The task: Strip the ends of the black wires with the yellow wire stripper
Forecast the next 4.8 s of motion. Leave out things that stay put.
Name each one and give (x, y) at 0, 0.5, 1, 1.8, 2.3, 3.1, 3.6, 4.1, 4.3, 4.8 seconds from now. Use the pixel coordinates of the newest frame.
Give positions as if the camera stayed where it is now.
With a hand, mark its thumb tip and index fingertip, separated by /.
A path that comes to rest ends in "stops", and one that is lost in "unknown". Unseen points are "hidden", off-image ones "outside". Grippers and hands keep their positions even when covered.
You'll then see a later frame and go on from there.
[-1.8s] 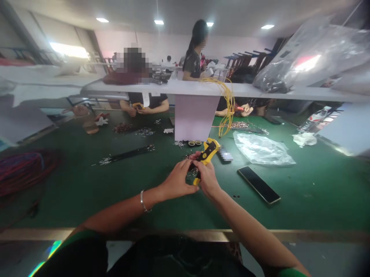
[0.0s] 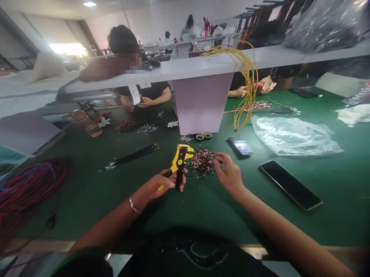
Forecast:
yellow and black wire stripper: (180, 162) (179, 165) (180, 172) stops
thin black wire: (216, 158) (216, 159) (212, 164) (210, 166) stops
left hand: (172, 186)/(185, 174) (171, 185)/(188, 175) (173, 198)/(191, 181) (174, 199)/(189, 183) (174, 200)/(189, 183) (174, 200)/(190, 184) (176, 198)/(188, 185) (178, 196)/(188, 186) (178, 194)/(187, 185) (182, 191)/(186, 184)
right hand: (216, 161)/(214, 155) (219, 163)/(212, 160) (215, 168)/(210, 166) (214, 170)/(208, 168) stops

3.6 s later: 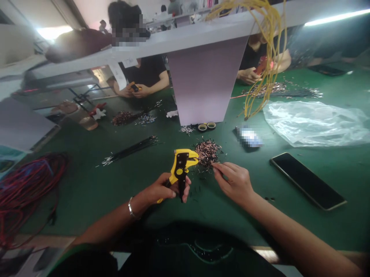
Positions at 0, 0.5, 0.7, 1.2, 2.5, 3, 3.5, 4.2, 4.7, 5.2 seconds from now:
yellow and black wire stripper: (180, 171) (180, 171) (178, 170) (180, 170) (175, 164) (178, 169) (177, 166) (185, 172) stops
thin black wire: (212, 164) (214, 164) (213, 164) (215, 164) (217, 161) (216, 161) (215, 168) (211, 172) (204, 181) (208, 178)
left hand: (176, 198)/(190, 184) (177, 196)/(189, 184) (178, 194)/(189, 184) (182, 191)/(187, 183) (176, 189)/(182, 178) (176, 198)/(188, 181) (176, 195)/(186, 178) (185, 199)/(193, 182) stops
right hand: (217, 169)/(209, 167) (218, 169)/(210, 166) (218, 169)/(210, 167) (218, 169)/(210, 167) (220, 165)/(213, 164) (220, 166)/(214, 165) (217, 174)/(211, 174) (212, 178)/(212, 188) (203, 189)/(203, 194) (209, 187)/(208, 190)

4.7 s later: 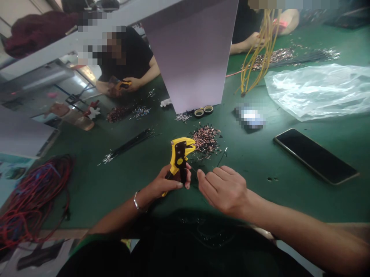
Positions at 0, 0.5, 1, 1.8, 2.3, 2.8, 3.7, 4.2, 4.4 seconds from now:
thin black wire: (199, 169) (203, 166) (202, 167) (200, 169) (205, 155) stops
left hand: (183, 187)/(190, 169) (180, 187)/(189, 169) (184, 189)/(190, 170) (187, 181)/(185, 177) (180, 181)/(184, 172) (170, 191)/(186, 181) (166, 194)/(183, 184) (170, 193)/(184, 184) (170, 192)/(183, 185)
right hand: (199, 177)/(199, 182) (205, 174)/(204, 178) (203, 173)/(202, 179) (201, 177)/(201, 180) (209, 161)/(208, 164) (212, 159)/(205, 157) (211, 161)/(204, 160) stops

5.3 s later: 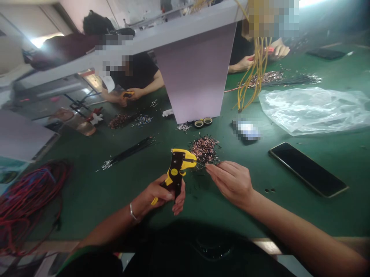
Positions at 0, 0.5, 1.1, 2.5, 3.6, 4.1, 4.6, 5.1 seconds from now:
yellow and black wire stripper: (175, 172) (175, 172) (176, 174) (167, 150) (191, 152) (185, 141) (187, 145) (187, 158)
thin black wire: (203, 165) (204, 164) (206, 162) (206, 168) (206, 168) (211, 162) (219, 153) (213, 160)
left hand: (171, 199)/(182, 192) (174, 197)/(181, 193) (179, 200)/(181, 194) (179, 173)/(176, 158) (192, 171)/(190, 165) (188, 160)/(187, 153) (184, 170)/(197, 157) (186, 187)/(198, 169)
right hand: (211, 170)/(205, 168) (211, 169)/(204, 168) (211, 168)/(206, 165) (209, 174)/(206, 174) (208, 174)/(204, 174) (215, 167)/(210, 169) (224, 158)/(218, 156) (216, 165)/(216, 173)

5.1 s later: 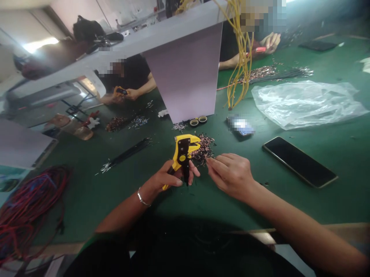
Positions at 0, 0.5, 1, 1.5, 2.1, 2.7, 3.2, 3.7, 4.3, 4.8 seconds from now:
thin black wire: (206, 158) (204, 163) (203, 165) (202, 166) (200, 162) (202, 165) (201, 166) (202, 166) (204, 160) (206, 153)
left hand: (181, 186)/(193, 168) (187, 189)/(196, 171) (191, 184)/(194, 173) (194, 181)/(191, 176) (191, 177)/(189, 173) (190, 184)/(193, 169) (188, 181)/(194, 169) (192, 182)/(192, 172) (185, 179)/(191, 170) (173, 186)/(190, 181)
right hand: (209, 163)/(210, 171) (205, 168)/(207, 176) (204, 170)/(206, 178) (202, 172)/(205, 178) (203, 168)/(202, 173) (205, 169)/(202, 175) (206, 169)/(203, 176) (205, 170)/(201, 174) (209, 164)/(200, 165) (212, 157)/(203, 157)

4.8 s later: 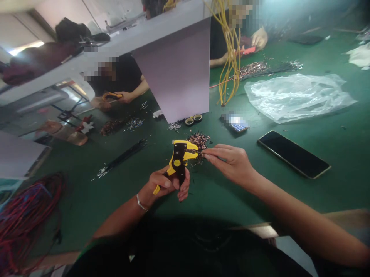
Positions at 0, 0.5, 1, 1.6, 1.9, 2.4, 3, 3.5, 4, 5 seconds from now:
yellow and black wire stripper: (177, 163) (176, 164) (176, 164) (175, 166) (175, 169) (169, 163) (160, 151) (159, 152) (168, 150) (174, 159)
thin black wire: (201, 152) (200, 154) (201, 153) (202, 154) (201, 157) (201, 153) (194, 158) (197, 162) (214, 141) (208, 152)
left hand: (169, 187)/(187, 181) (171, 186)/(186, 182) (175, 184)/(185, 183) (177, 189)/(183, 186) (178, 193)/(182, 189) (170, 190)/(179, 182) (162, 177)/(177, 160) (159, 175)/(173, 160) (168, 171)/(181, 158) (170, 190)/(188, 164)
right hand: (208, 155)/(199, 156) (208, 157)/(200, 157) (207, 157)/(199, 158) (206, 156)/(200, 157) (204, 159)/(198, 160) (207, 156)/(199, 157) (201, 165)/(195, 162) (204, 167)/(194, 167) (219, 147)/(209, 143) (215, 158)/(207, 157)

